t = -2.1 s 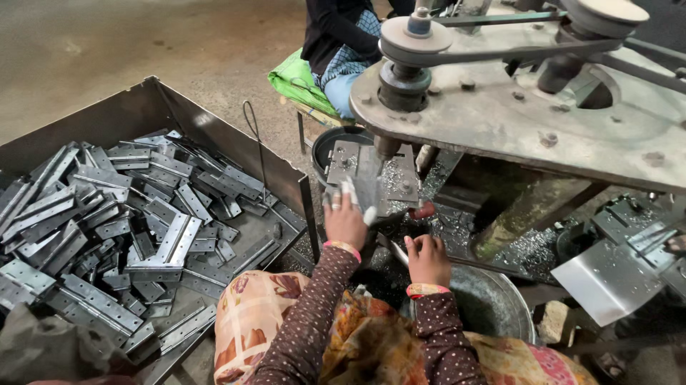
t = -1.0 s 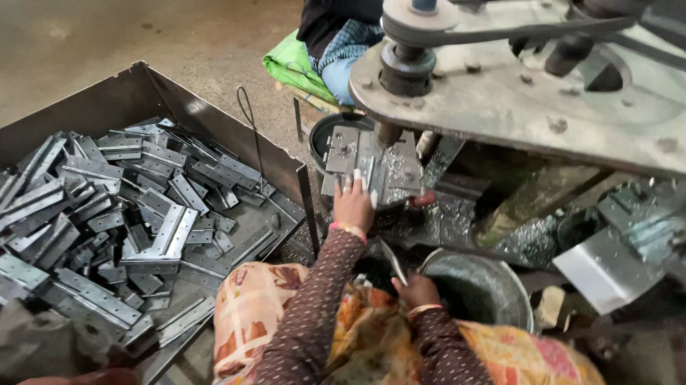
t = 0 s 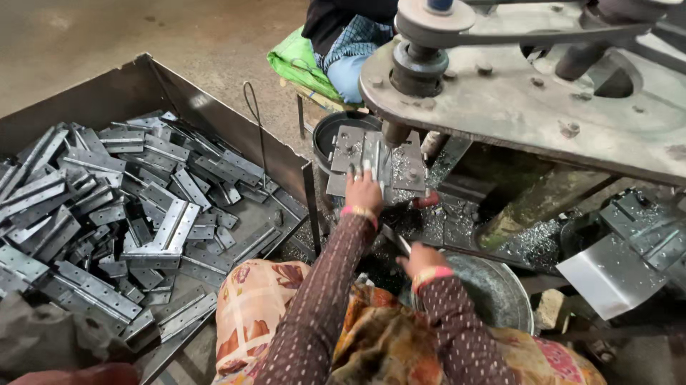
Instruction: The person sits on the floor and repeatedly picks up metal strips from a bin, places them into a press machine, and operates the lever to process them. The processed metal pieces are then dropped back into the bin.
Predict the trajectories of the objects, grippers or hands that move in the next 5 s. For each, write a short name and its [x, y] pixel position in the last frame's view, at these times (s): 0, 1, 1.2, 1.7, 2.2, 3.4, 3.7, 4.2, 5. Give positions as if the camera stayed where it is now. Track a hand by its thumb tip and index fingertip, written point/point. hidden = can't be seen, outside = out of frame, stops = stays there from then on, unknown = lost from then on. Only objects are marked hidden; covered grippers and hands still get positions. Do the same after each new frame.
metal press lever: [397, 240] [408, 267] [412, 247] [399, 244] [400, 244] [393, 250] stops
steel hinge: [177, 228] [177, 228] [177, 228] [177, 228] [177, 228] [278, 173] [370, 188] [379, 176] [374, 161]
left hand: [376, 190]/[373, 193] [382, 199]/[376, 191] [322, 212]/[323, 197] [171, 303]/[166, 289] [156, 307]/[160, 295] [292, 195]/[271, 165] [381, 212]/[360, 209] [382, 194]/[377, 191] [373, 189]/[371, 187]
right hand: [399, 261]/[415, 258] [404, 282]/[416, 282] [427, 263]/[436, 263] [426, 267]/[433, 270] [422, 266]/[429, 269] [408, 266]/[413, 263] [410, 265]/[416, 260] [402, 272]/[417, 274] [403, 276]/[418, 274]

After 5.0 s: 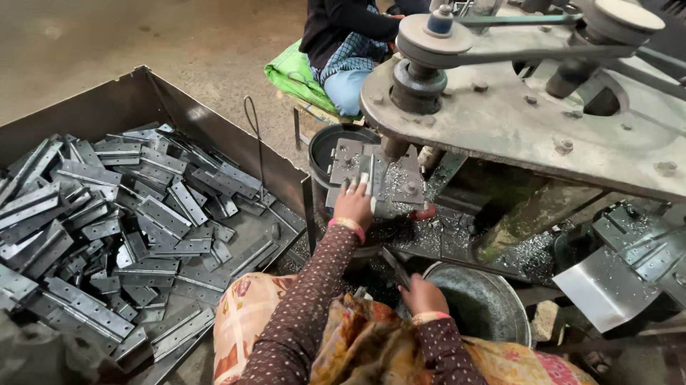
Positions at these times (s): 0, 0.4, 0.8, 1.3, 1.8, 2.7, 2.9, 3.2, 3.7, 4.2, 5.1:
metal press lever: [392, 263] [397, 246] [397, 259] [394, 264] [394, 261] [394, 255] [399, 248] [401, 243] [402, 243] [396, 255] [393, 269]
steel hinge: [370, 175] [377, 178] [376, 172] [376, 169] [376, 164] [374, 159] [380, 191] [395, 208] [375, 188] stops
left hand: [369, 202]/[367, 200] [374, 210]/[373, 208] [377, 203]/[373, 205] [374, 200]/[370, 202] [378, 193]/[374, 192] [370, 186]/[368, 187] [379, 226]/[375, 224] [379, 220]/[379, 213] [368, 202]/[364, 183] [378, 206]/[374, 197] [372, 217]/[370, 216]
right hand: [399, 287]/[414, 285] [403, 271]/[418, 266] [400, 280]/[413, 279] [401, 286]/[413, 287] [400, 286]/[412, 287] [398, 272]/[415, 273] [414, 237]/[431, 235] [420, 235]/[436, 232] [414, 234]/[427, 236] [400, 262]/[421, 262] [399, 291]/[409, 289]

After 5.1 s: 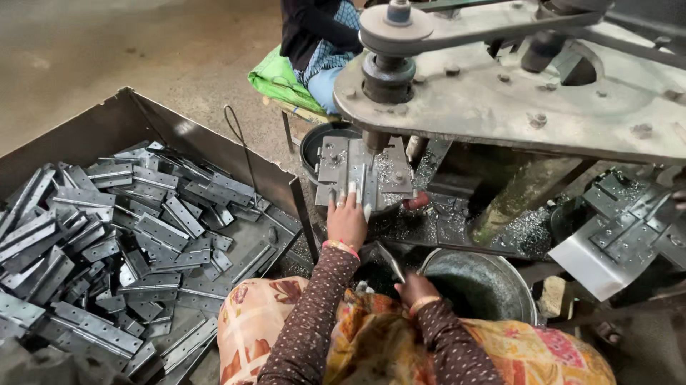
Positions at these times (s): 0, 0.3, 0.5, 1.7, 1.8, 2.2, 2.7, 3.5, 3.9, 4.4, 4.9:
metal press lever: [388, 260] [392, 242] [394, 261] [400, 268] [401, 261] [407, 254] [400, 248] [391, 263] [397, 253] [392, 259] [394, 261]
steel hinge: [361, 184] [362, 171] [361, 169] [358, 153] [360, 153] [360, 153] [360, 153] [360, 153] [360, 153] [360, 153] hidden
steel hinge: [161, 233] [161, 233] [161, 233] [161, 233] [161, 233] [85, 243] [100, 251] [354, 234] [365, 207] [350, 192] [342, 186]
left hand: [359, 211]/[357, 210] [364, 193]/[361, 193] [363, 201]/[361, 199] [368, 194]/[365, 191] [360, 206]/[359, 205] [195, 233]/[169, 234] [178, 256]/[169, 257] [358, 230]/[340, 218] [366, 208]/[362, 211] [367, 206]/[362, 203] [365, 202]/[361, 202]
right hand: [395, 282]/[406, 278] [397, 266]/[410, 265] [399, 284]/[410, 287] [401, 287]/[410, 283] [403, 281]/[417, 280] [411, 283]/[426, 277] [408, 278]/[425, 274] [399, 288]/[416, 286] [401, 273]/[418, 269] [399, 281]/[411, 280] [401, 283]/[413, 286]

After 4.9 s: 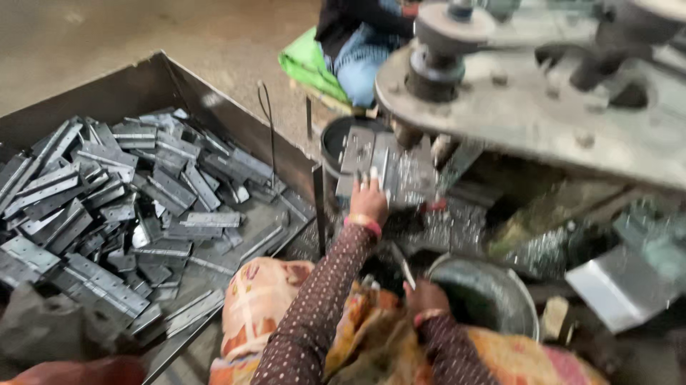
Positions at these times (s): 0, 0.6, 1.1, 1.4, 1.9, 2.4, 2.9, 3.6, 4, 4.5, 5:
metal press lever: [400, 261] [397, 251] [395, 265] [397, 239] [406, 241] [408, 244] [403, 244] [401, 246] [400, 247] [396, 257] [402, 260]
steel hinge: [383, 171] [382, 151] [381, 150] [382, 156] [387, 197] [373, 184] [384, 179] [383, 167] [384, 166] [381, 159] [382, 149]
left hand: [380, 197]/[376, 197] [382, 192]/[379, 192] [380, 176]/[377, 174] [380, 189]/[377, 188] [398, 203]/[393, 196] [371, 196]/[360, 183] [384, 200]/[378, 199] [385, 188]/[380, 187] [382, 194]/[381, 191] [379, 195]/[377, 195] [382, 182]/[379, 183]
right hand: [404, 284]/[415, 288] [402, 275]/[415, 282] [401, 282]/[412, 287] [408, 249]/[424, 257] [425, 233]/[440, 235] [424, 236]/[435, 242] [413, 249]/[426, 256] [405, 271]/[419, 265] [408, 275]/[423, 269] [399, 284]/[415, 279] [405, 280]/[421, 282]

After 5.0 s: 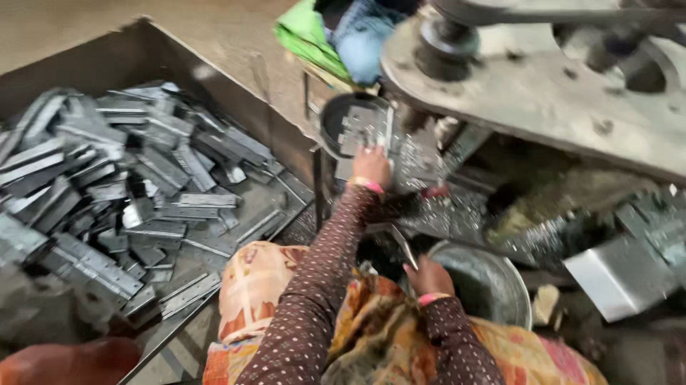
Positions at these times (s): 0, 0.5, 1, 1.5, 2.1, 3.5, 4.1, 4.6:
metal press lever: [403, 246] [404, 247] [418, 241] [418, 234] [411, 241] [383, 216] stops
steel hinge: [207, 200] [207, 200] [207, 200] [206, 189] [219, 216] [420, 240] [438, 253] [432, 253]
left hand: [384, 165]/[381, 166] [386, 165]/[384, 164] [266, 175]/[267, 176] [211, 192]/[217, 182] [224, 228]/[230, 217] [396, 246]/[405, 233] [408, 265]/[406, 248] [407, 259]/[411, 249]
right hand: [405, 265]/[421, 268] [404, 269]/[418, 267] [420, 268]/[435, 271] [421, 266]/[438, 266] [416, 271]/[434, 273] [426, 253]/[424, 245] [439, 241]/[427, 238] [438, 242]/[427, 238]

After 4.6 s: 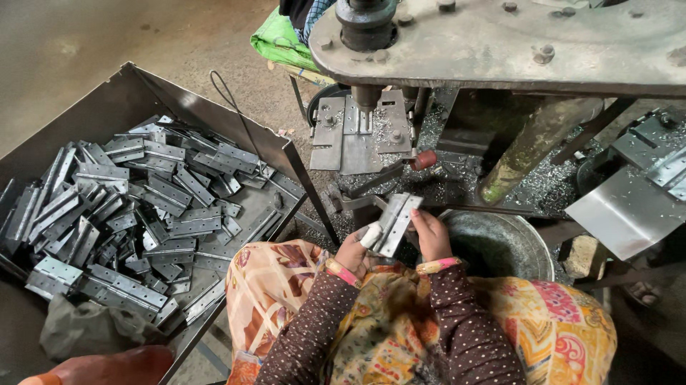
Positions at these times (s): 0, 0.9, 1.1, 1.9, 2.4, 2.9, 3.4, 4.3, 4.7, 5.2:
metal press lever: [375, 201] [386, 210] [389, 211] [396, 212] [397, 221] [400, 227] [394, 220] [399, 222] [400, 211] [392, 208]
steel hinge: [393, 224] [354, 166] [356, 156] [355, 145] [351, 142] [353, 129] [352, 127] [353, 116] [359, 175] [333, 159]
left hand: [380, 235]/[386, 226] [353, 199]/[333, 180] [359, 175]/[355, 173] [358, 166]/[356, 164] [356, 170]/[354, 165] [359, 156]/[355, 155] [362, 154]/[360, 158] [357, 145]/[355, 146] [373, 198]/[361, 187] [357, 165]/[352, 149]
right hand: [412, 214]/[403, 213] [396, 220]/[404, 212] [392, 226]/[404, 214] [397, 236]/[412, 230] [398, 241]/[407, 243] [399, 243]/[414, 247] [395, 238]/[409, 237] [395, 239]/[413, 241] [402, 190]/[420, 184] [401, 192]/[419, 187]

